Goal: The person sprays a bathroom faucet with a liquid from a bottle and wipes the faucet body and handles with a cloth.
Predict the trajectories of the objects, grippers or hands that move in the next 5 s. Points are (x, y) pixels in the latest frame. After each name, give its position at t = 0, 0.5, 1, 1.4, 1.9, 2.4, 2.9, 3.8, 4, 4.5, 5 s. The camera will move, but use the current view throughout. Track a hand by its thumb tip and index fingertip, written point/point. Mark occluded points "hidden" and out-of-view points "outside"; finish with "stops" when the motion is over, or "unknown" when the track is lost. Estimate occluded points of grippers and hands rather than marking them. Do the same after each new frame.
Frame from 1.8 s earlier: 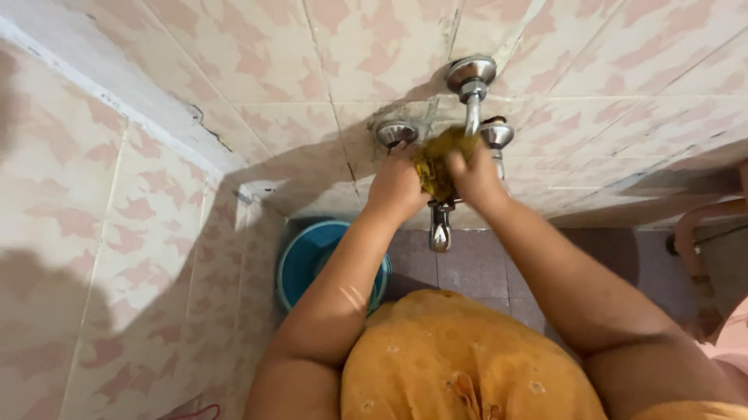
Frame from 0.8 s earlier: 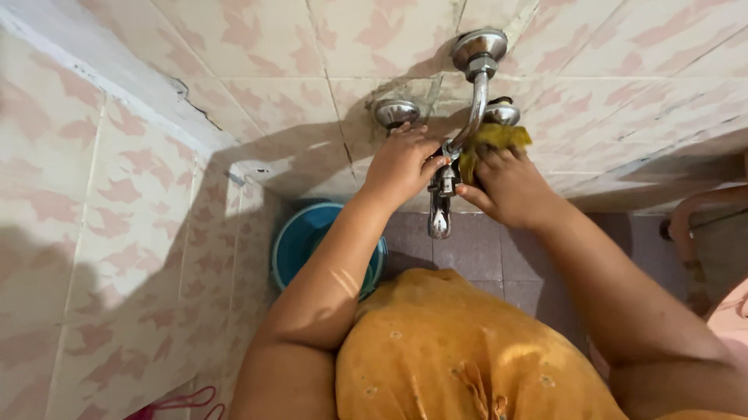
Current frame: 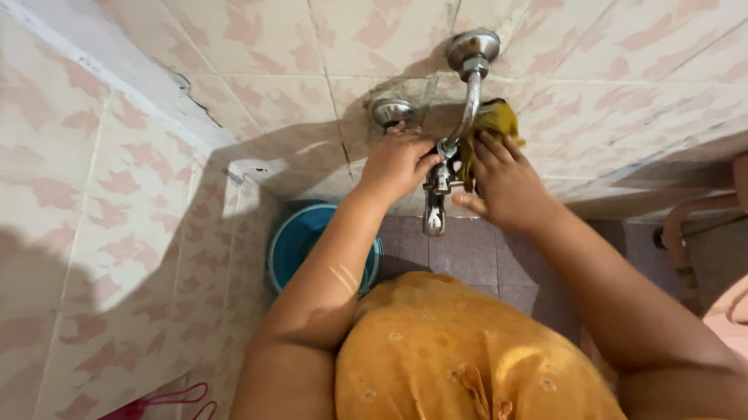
olive-yellow cloth: (491, 128) (490, 152) (526, 153) (554, 154) (470, 128) (484, 136) (491, 130) (481, 159) (481, 160) (480, 121) (464, 160)
left hand: (439, 155)/(432, 150) (442, 161)/(431, 151) (467, 188)/(474, 159) (470, 205)/(469, 183) (451, 201)/(448, 176) (450, 205)/(452, 184) (449, 192)/(447, 182) (440, 194)/(445, 183) stops
right hand: (452, 198)/(470, 150) (456, 205)/(478, 165) (497, 129)/(468, 134) (561, 148)/(549, 140) (453, 167)/(451, 131) (451, 184)/(457, 143) (450, 161)/(466, 162) (471, 160)/(466, 160) (466, 165)/(469, 163) (473, 161)/(475, 151) (471, 165)/(477, 156)

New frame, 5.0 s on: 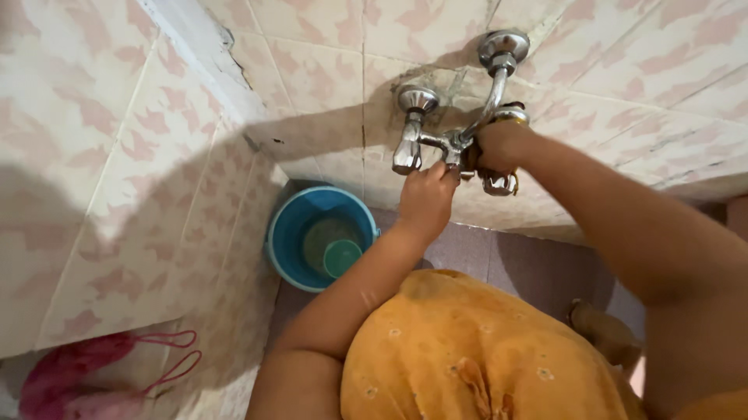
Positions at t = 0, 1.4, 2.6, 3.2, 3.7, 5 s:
olive-yellow cloth: (477, 161) (476, 152) (496, 159) (503, 128) (496, 162) (502, 125)
right hand: (483, 166)/(490, 159) (480, 162)/(485, 160) (478, 166)/(479, 164) (485, 158)/(484, 139) (481, 165)/(489, 162) (483, 159)/(484, 143)

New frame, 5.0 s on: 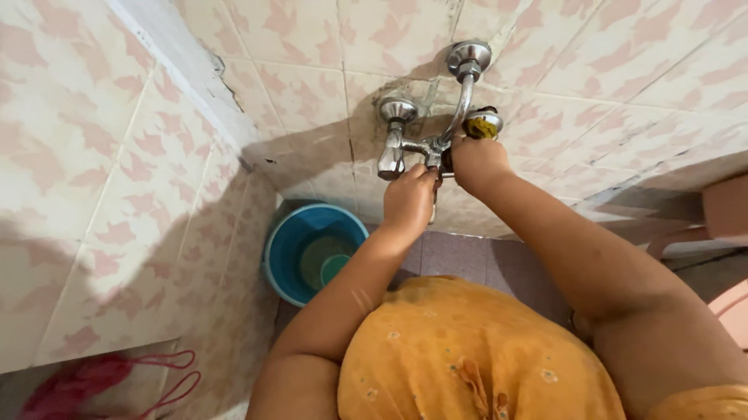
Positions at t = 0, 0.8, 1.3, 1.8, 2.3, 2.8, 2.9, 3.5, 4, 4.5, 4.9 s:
olive-yellow cloth: (478, 129) (472, 125) (461, 175) (470, 126) (465, 171) (462, 166) (473, 124) (478, 162) (474, 121) (486, 180) (471, 148)
right hand: (463, 162)/(463, 148) (463, 173)/(466, 165) (457, 167)/(460, 160) (460, 179)/(467, 158) (454, 166)/(456, 154) (466, 167)/(468, 156) (463, 174)/(466, 148) (459, 169)/(466, 165) (465, 169)/(464, 145) (503, 184)/(497, 175) (482, 137)/(464, 141)

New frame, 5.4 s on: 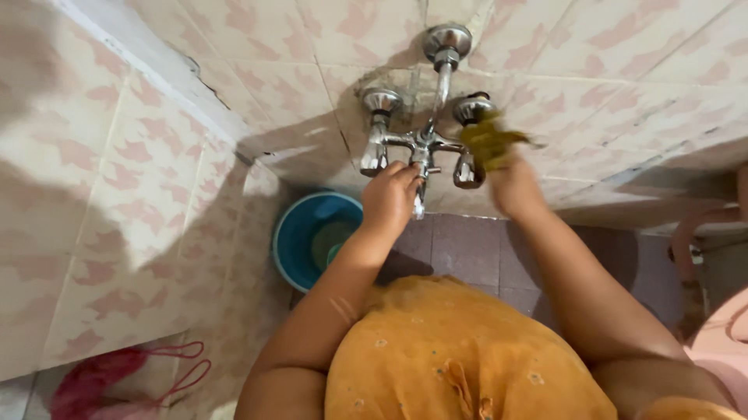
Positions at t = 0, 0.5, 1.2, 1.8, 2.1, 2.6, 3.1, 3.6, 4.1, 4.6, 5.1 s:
olive-yellow cloth: (491, 142) (459, 149) (479, 173) (421, 181) (411, 202) (385, 192) (317, 155) (380, 120) (378, 135) (391, 109) (382, 129)
left hand: (421, 181)/(420, 170) (420, 183)/(418, 170) (410, 201)/(405, 200) (389, 184)/(388, 194) (361, 171)/(372, 173) (384, 226)/(370, 180) (323, 181)/(326, 156) (397, 150)/(410, 137) (398, 162)/(403, 139) (403, 138)/(403, 142) (400, 151)/(409, 144)
right hand: (491, 164)/(498, 154) (460, 179)/(451, 144) (493, 167)/(469, 170) (461, 171)/(445, 157) (461, 174)/(426, 171) (389, 187)/(364, 168) (493, 157)/(479, 154) (509, 178)/(496, 176) (474, 183)/(476, 169) (459, 150)/(483, 128) (461, 150)/(482, 127)

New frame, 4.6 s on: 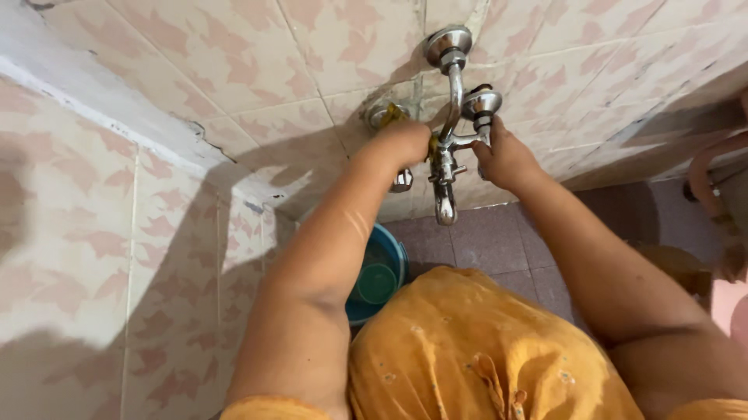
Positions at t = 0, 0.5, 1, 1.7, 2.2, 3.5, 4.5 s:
olive-yellow cloth: (400, 121) (397, 143) (397, 146) (396, 140) (405, 150) (399, 147) (398, 138)
left hand: (419, 147)/(418, 151) (419, 160)/(425, 151) (425, 171)/(424, 143) (425, 159)/(426, 135) (424, 145)/(424, 146) (430, 172)/(426, 146) (420, 164)/(423, 156)
right hand: (478, 145)/(494, 118) (480, 144)/(495, 118) (482, 144)/(496, 118) (481, 142)/(494, 116) (480, 142)/(495, 114) (482, 138)/(495, 113) (470, 156)/(476, 148)

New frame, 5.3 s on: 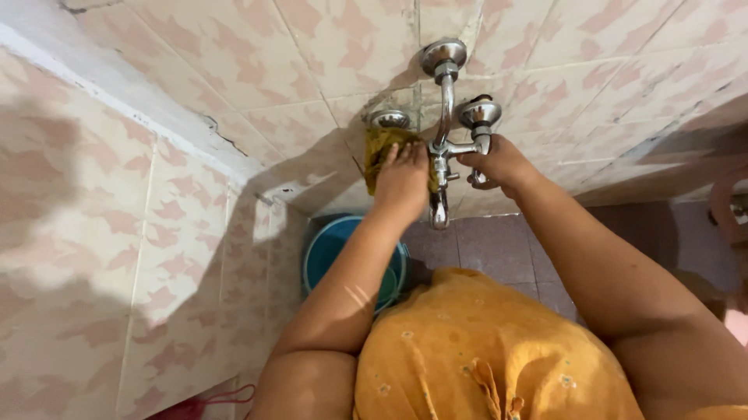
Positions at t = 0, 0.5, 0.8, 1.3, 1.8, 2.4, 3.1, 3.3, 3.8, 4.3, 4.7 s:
olive-yellow cloth: (392, 152) (395, 147) (391, 149) (394, 158) (403, 172) (404, 169) (406, 175) (408, 172) (404, 174) (404, 174) (403, 167)
left hand: (416, 167)/(419, 140) (414, 173)/(421, 145) (416, 171)/(420, 137) (418, 189)/(422, 154) (453, 189)/(453, 158) (431, 205)/(444, 168) (454, 194)/(455, 165) (443, 198)/(451, 165) (438, 198)/(447, 163) (438, 203)/(445, 166) (440, 190)/(446, 159)

